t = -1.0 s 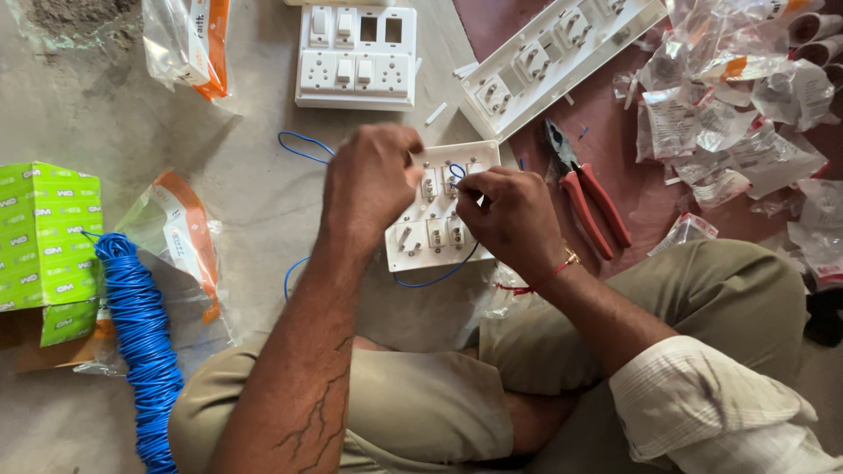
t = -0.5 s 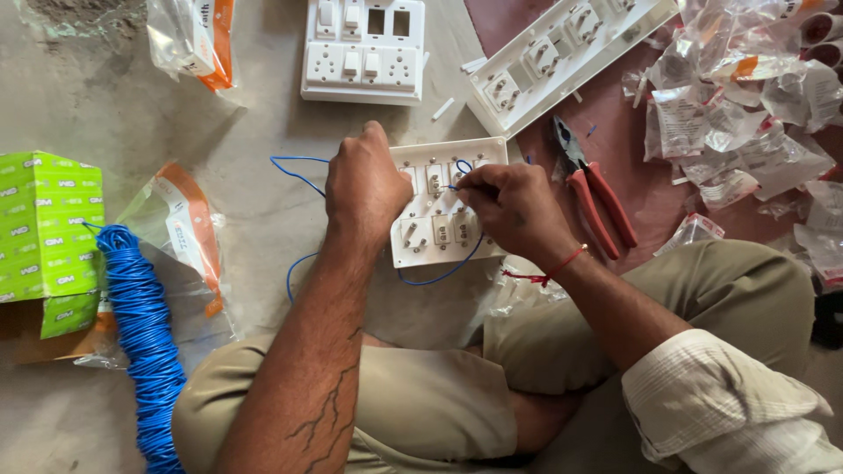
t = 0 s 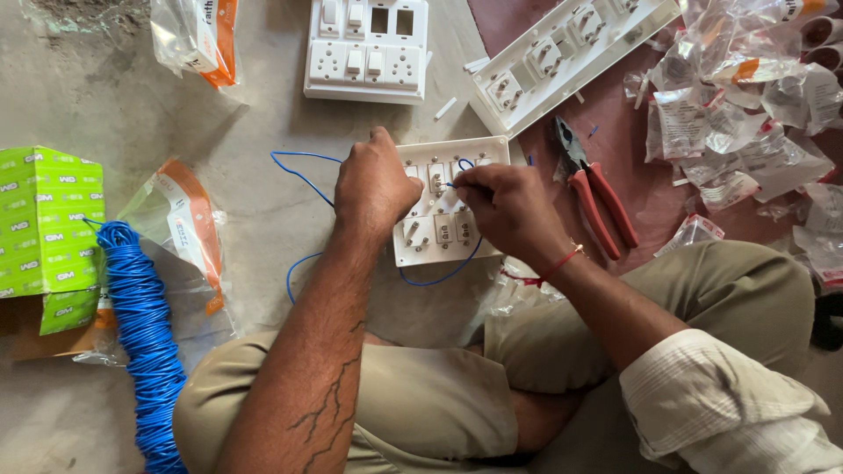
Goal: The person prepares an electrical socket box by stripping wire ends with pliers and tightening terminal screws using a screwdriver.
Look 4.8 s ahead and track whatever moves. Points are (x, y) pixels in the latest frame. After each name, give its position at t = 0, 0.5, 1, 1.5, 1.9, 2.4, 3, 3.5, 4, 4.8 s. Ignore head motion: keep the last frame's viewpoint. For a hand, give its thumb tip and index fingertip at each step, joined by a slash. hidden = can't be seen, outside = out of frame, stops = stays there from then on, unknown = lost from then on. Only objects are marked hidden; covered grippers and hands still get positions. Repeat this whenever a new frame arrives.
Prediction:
yellow screwdriver: hidden (559, 234) (559, 234) (559, 234) (559, 234) (535, 162) (481, 168) (480, 170) (463, 173) (470, 174)
short piece of blue wire: (450, 273) (448, 271) (448, 273) (453, 269) (449, 254) (467, 254) (470, 258) (475, 258) (479, 259) (485, 257)
left hand: (416, 184)/(383, 151) (414, 183)/(383, 151) (415, 185)/(385, 152) (436, 183)/(387, 145) (433, 184)/(379, 144) (446, 179)/(384, 136) (447, 181)/(395, 144) (436, 174)/(399, 140) (440, 172)/(404, 141) (439, 170)/(409, 141)
right hand: (462, 191)/(459, 180) (455, 191)/(453, 185) (453, 187)/(452, 183) (456, 185)/(455, 180) (550, 172)/(553, 164) (547, 174)/(543, 159) (468, 184)/(474, 162) (466, 185)/(478, 169) (454, 194)/(469, 178) (467, 188)/(459, 175)

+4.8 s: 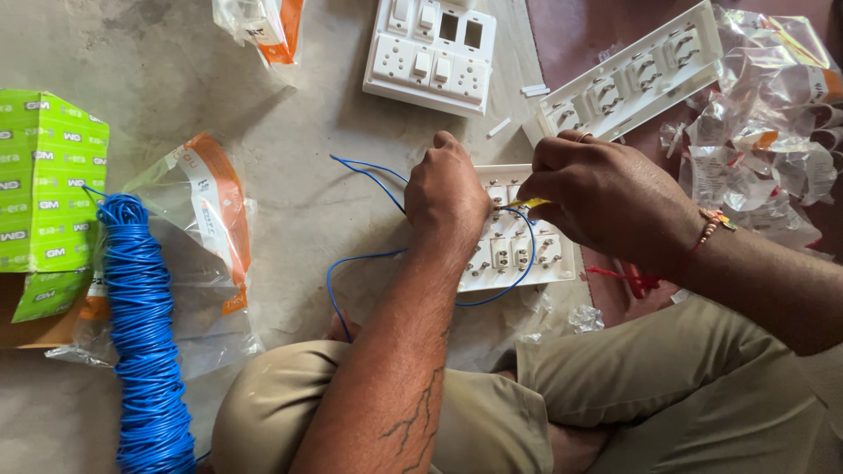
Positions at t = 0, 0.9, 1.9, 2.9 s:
short piece of blue wire: (511, 287) (508, 281) (448, 275) (491, 310)
left hand: (472, 194)/(445, 160) (487, 203)/(445, 151) (443, 212)/(389, 152) (472, 224)/(415, 168)
right hand: (531, 217)/(525, 203) (534, 207)/(537, 208) (525, 235)/(532, 212) (539, 208)/(548, 182)

